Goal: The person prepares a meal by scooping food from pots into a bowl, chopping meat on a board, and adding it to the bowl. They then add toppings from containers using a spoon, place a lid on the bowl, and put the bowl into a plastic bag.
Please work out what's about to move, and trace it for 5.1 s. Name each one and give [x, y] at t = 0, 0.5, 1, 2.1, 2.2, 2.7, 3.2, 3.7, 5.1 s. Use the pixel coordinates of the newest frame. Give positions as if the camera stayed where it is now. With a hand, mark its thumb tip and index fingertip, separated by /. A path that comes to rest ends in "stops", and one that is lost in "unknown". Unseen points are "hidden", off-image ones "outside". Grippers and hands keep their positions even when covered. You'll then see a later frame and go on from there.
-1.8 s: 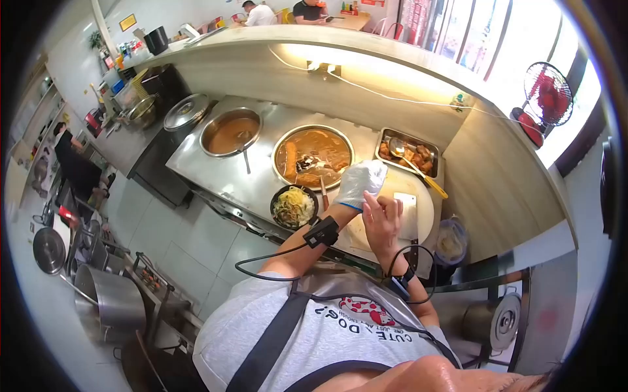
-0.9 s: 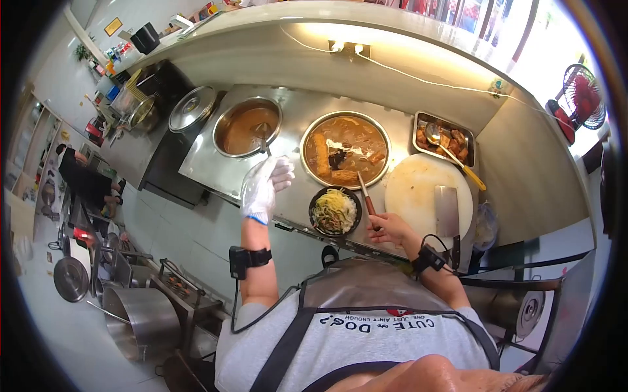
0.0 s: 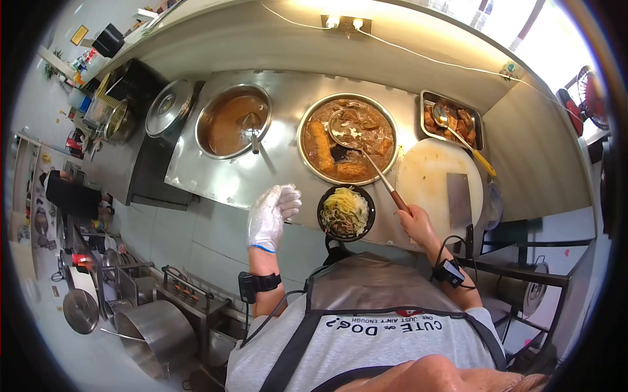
wooden-handled strainer ladle: [373, 165] [374, 173] [387, 170] [388, 173] [388, 171] [389, 168] [383, 169] [386, 187] [381, 174]
large braised meat piece: hidden [346, 135] [357, 133] [363, 139] [361, 138] [354, 135] [347, 132] [415, 156] [427, 185]
left hand: [277, 188]/[289, 188] [285, 179]/[298, 180] [307, 156]/[316, 158] [363, 132]/[348, 122] [365, 135]/[349, 121] [361, 139]/[365, 125] [357, 125]/[355, 116] [428, 155]/[425, 150] [351, 136]/[350, 132]
right hand: [399, 212]/[400, 218] [407, 223]/[405, 227] [417, 226]/[420, 224] [420, 235]/[422, 229] [418, 234]/[421, 227] [418, 234]/[420, 226] [415, 232]/[416, 226] [411, 235]/[411, 234] [415, 238]/[415, 231]

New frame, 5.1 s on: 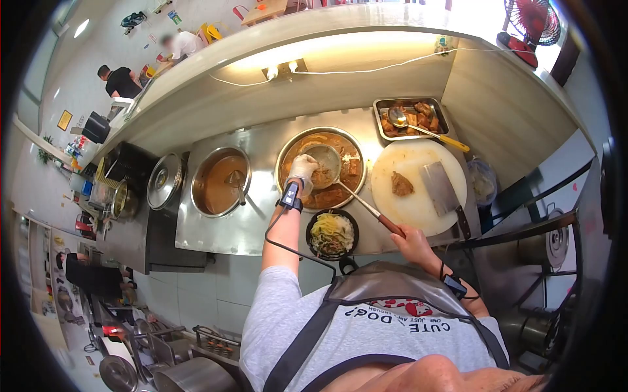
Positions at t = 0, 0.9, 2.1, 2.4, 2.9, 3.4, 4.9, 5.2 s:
black-handled cleaver: [440, 189] [440, 189] [438, 189] [441, 187] [452, 191] [442, 194] [431, 193] [434, 183]
large braised meat piece: [401, 184] [401, 184] [401, 184] [405, 187] [420, 197] [419, 197] [419, 194] [420, 190]
small braised meat piece: [316, 172] [309, 159] [402, 157] [411, 169] stops
left hand: [317, 166]/[316, 163] [311, 158]/[311, 158] [408, 158]/[408, 152] [408, 173]/[398, 167] [425, 190]/[423, 183] [418, 208]/[417, 201] [427, 205]/[420, 200] [428, 202]/[419, 195]
right hand: [393, 237]/[394, 230] [386, 230]/[387, 227] [455, 228]/[466, 224] [461, 216]/[465, 221] [473, 219]/[477, 213] [461, 221]/[466, 216] [454, 213]/[461, 211] [457, 210]/[464, 209]

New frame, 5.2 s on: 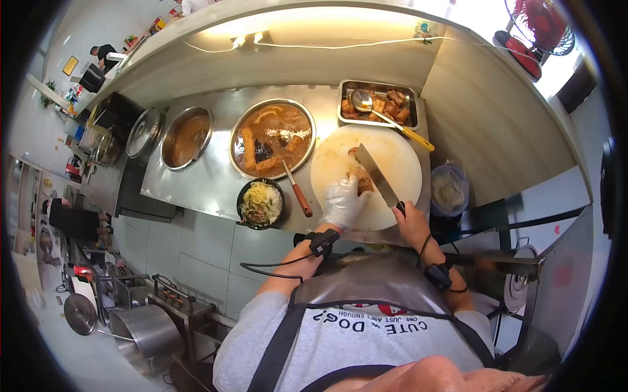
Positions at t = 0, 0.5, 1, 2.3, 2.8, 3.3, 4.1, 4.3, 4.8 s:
black-handled cleaver: [377, 175] [370, 182] [370, 176] [363, 189] [376, 179] [372, 184] [390, 183] [388, 191] [381, 186]
left hand: [363, 193]/[355, 183] [355, 193]/[351, 188] [353, 196]/[348, 193] [356, 203]/[353, 197] [340, 176]/[339, 177] [343, 173]/[341, 162] [359, 184]/[355, 171] [371, 191]/[366, 169] [358, 195]/[350, 173]
right hand: [393, 211]/[404, 212] [384, 215]/[396, 215] [383, 213]/[396, 214] [382, 217]/[395, 218] [389, 213]/[400, 214] [384, 218]/[396, 219] [397, 219]/[408, 220] stops

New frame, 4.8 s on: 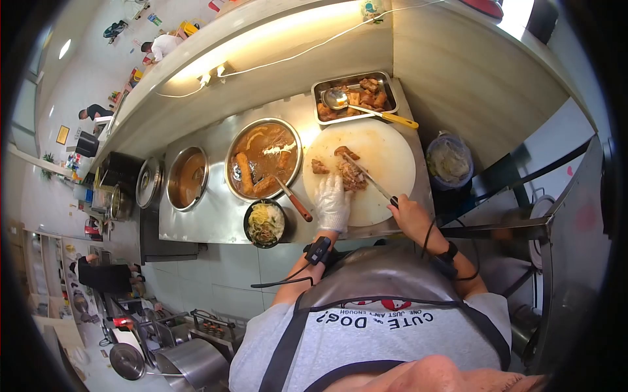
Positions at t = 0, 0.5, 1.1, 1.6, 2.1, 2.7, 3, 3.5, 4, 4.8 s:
black-handled cleaver: [369, 178] [396, 180] [366, 186] [283, 233] [276, 239] [355, 205] [368, 195] [383, 177] [362, 172] [355, 174]
large braised meat piece: [352, 176] [358, 173] [356, 164] hidden hidden hidden hidden [267, 222] stops
small braised meat piece: [346, 153] [346, 153] [346, 153] [346, 153] [346, 153] [346, 153] [349, 155] [352, 165] [352, 169] [348, 173]
left hand: [351, 193]/[338, 174] [369, 176]/[349, 153] [361, 167]/[348, 149] [275, 210]/[262, 195] [271, 215]/[266, 203] [286, 193]/[276, 172] [333, 157]/[339, 148] [349, 177]/[346, 177] [345, 185]/[342, 184] [340, 190]/[338, 189]
right hand: [390, 207]/[401, 205] [407, 209]/[405, 221] [370, 214]/[372, 227] [299, 246]/[304, 257] [297, 260]/[301, 270] [368, 235]/[369, 246] [382, 219]/[381, 230] [396, 209]/[402, 216] [384, 198]/[396, 196] [381, 202]/[393, 199]

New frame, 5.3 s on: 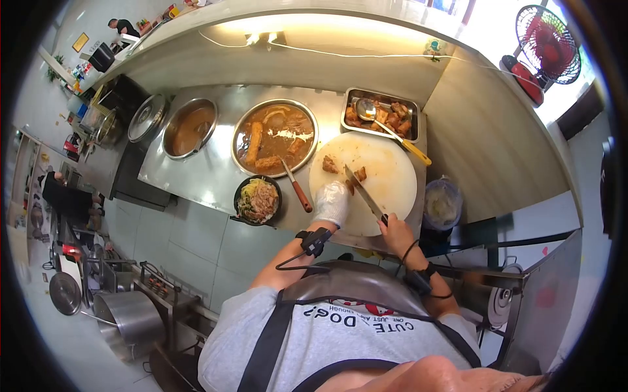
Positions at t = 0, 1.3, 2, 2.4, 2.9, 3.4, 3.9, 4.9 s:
black-handled cleaver: [363, 193] [346, 188] [273, 208] [344, 199] [370, 196] [360, 194] stops
small braised meat piece: [355, 179] hidden hidden hidden [256, 190] [256, 190] hidden hidden
left hand: [341, 196]/[341, 194] [344, 179]/[328, 154] [264, 205]/[253, 179] [261, 204]/[255, 178] [187, 162]/[221, 154] [165, 118]/[182, 108] [126, 122]/[137, 112] [146, 120]/[158, 114]
right hand: [379, 222]/[391, 223] [347, 224]/[346, 236] [275, 232]/[278, 243] [342, 234]/[340, 246] [376, 228]/[386, 226] [249, 184]/[254, 176] [197, 159]/[198, 150] [195, 151]/[193, 158]

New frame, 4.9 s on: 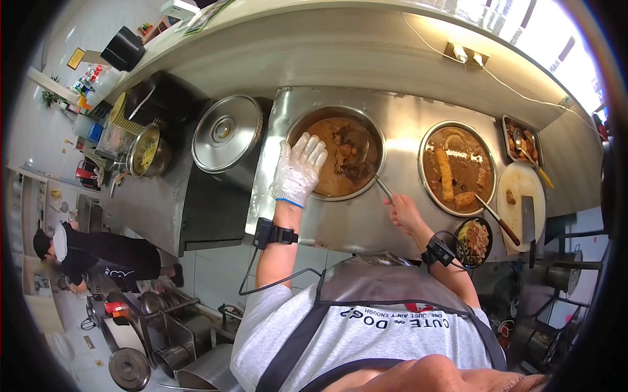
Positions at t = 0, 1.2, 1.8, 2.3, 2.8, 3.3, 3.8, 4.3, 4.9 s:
steel ladle: [371, 172] [365, 165] [345, 163] [353, 169] [363, 187] [364, 187] [368, 193] [368, 192] [359, 186]
small brown braised eggs: hidden hidden hidden [333, 148] [344, 156] [355, 164] [359, 164] hidden hidden
left hand: [283, 145]/[309, 135] [283, 146]/[300, 143] [268, 156]/[288, 151] [275, 152]/[288, 146] [341, 166]/[338, 161] [353, 170]/[357, 158] [359, 174]/[359, 171] [360, 176]/[362, 170] [337, 151]/[338, 146]
right hand: [394, 194]/[386, 203] [386, 187]/[378, 195] [360, 186]/[359, 190] [379, 193]/[371, 202] [392, 212]/[384, 221] [394, 218]/[385, 226] [391, 218]/[383, 227] [386, 218]/[380, 228] [378, 212]/[376, 216]

